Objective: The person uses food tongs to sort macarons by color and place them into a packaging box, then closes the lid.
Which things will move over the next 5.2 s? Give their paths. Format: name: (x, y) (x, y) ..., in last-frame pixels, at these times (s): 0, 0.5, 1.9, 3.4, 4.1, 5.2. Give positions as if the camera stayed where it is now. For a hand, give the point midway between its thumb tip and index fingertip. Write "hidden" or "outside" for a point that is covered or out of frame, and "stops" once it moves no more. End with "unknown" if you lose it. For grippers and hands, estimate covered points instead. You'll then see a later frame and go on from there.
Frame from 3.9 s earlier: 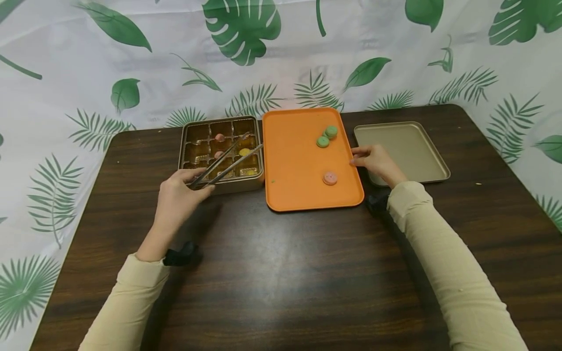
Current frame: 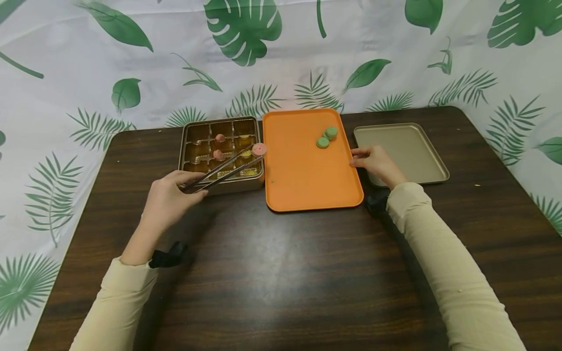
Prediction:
metal tongs: (208, 179) (187, 185) (207, 174) (286, 154) stops
pink macaron: (259, 149) (234, 156) (225, 174) stops
green macaron: (322, 142) (322, 142) (322, 142) (322, 142) (325, 145) (333, 138)
left hand: (208, 183) (183, 190) (204, 180) (291, 155) stops

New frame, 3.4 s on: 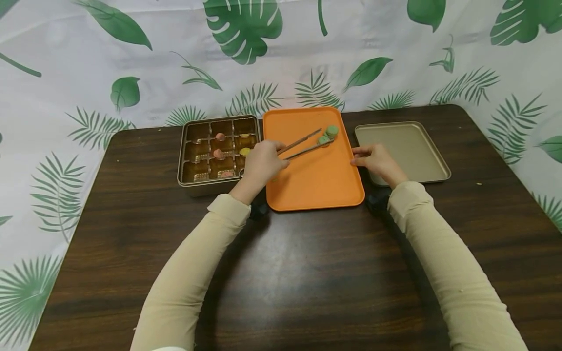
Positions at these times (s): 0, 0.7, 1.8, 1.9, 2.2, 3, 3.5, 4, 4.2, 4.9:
metal tongs: (287, 153) (287, 156) (287, 154) (285, 154) (262, 153) (181, 159) (165, 163) (168, 160) (174, 159) (225, 141)
green macaron: (323, 141) (326, 144) (334, 138) (333, 134) (313, 128) (221, 127) (201, 132) (201, 140) stops
left hand: (292, 154) (295, 155) (292, 155) (290, 155) (266, 155) (182, 163) (165, 167) (165, 167) (172, 164) (226, 145)

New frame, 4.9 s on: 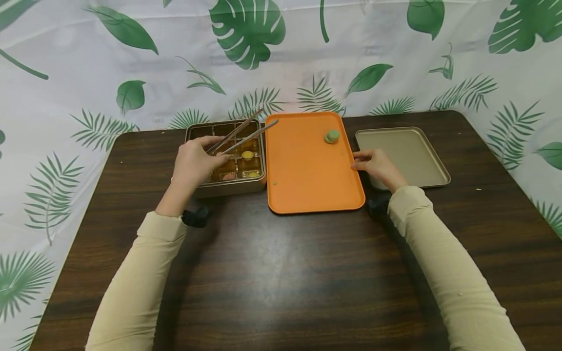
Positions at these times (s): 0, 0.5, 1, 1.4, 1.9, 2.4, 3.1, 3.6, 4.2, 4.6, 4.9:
metal tongs: (228, 143) (265, 142) (285, 145) (290, 146) (295, 146) (296, 147) (296, 145) (290, 141) (228, 148) (178, 162) (161, 172)
green macaron: (334, 135) (334, 135) (334, 135) (334, 135) (334, 135) (333, 135) (333, 131) (336, 122) (277, 121) (225, 131) (206, 140)
left hand: (229, 147) (269, 143) (290, 146) (294, 147) (301, 147) (302, 148) (301, 146) (296, 142) (232, 149) (181, 164) (164, 173)

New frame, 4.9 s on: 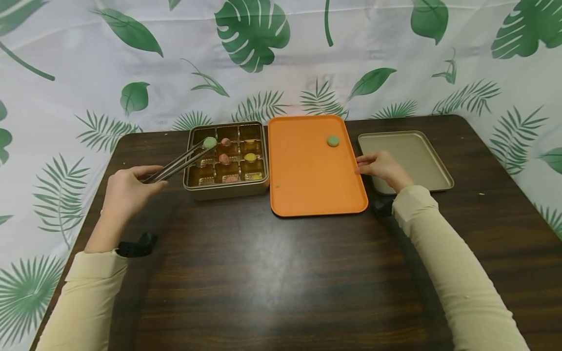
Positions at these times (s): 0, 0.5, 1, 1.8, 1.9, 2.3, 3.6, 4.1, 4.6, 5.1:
metal tongs: (164, 174) (161, 178) (169, 173) (239, 153) (250, 150) (279, 146) (299, 157) (300, 157) (292, 145) (253, 136)
green macaron: (210, 142) (207, 149) (207, 162) stops
green macaron: (333, 141) (333, 141) (333, 141) (333, 141) (333, 141) (333, 141) (338, 148) (340, 151) (339, 128) (297, 112)
left hand: (167, 175) (163, 181) (169, 177) (240, 155) (255, 151) (284, 147) (306, 158) (308, 158) (300, 145) (256, 138)

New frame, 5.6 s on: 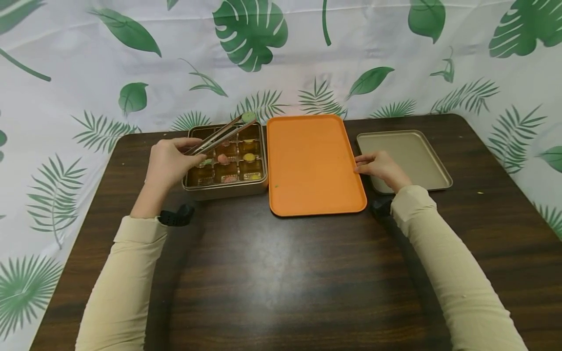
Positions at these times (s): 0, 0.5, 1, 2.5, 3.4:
metal tongs: (205, 146) (165, 168) (150, 184) (147, 181) (152, 183)
green macaron: (249, 117) (211, 138) (202, 155) (205, 181) (205, 181)
left hand: (206, 149) (167, 171) (153, 187) (148, 182) (156, 184)
right hand: (355, 165) (356, 165) (356, 164) (361, 160) (448, 157)

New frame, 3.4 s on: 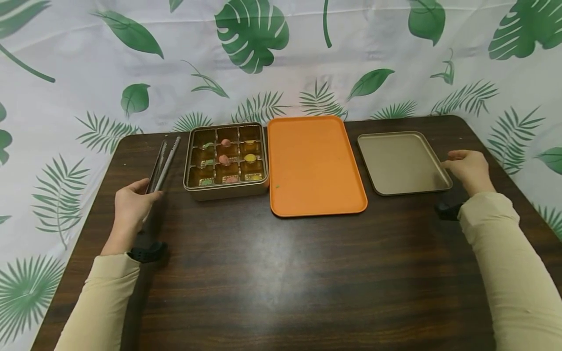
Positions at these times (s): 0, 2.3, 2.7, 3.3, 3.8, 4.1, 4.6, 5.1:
metal tongs: (155, 183) (167, 185) stops
gold square tin lid: (404, 162) (406, 140) (381, 137) (344, 134) (303, 151) (292, 150) (280, 146) (275, 144)
left hand: (158, 184) (165, 159) (194, 155) (243, 168) (262, 174) (259, 177) (242, 163) (234, 159)
right hand: (448, 158) (458, 137) unknown

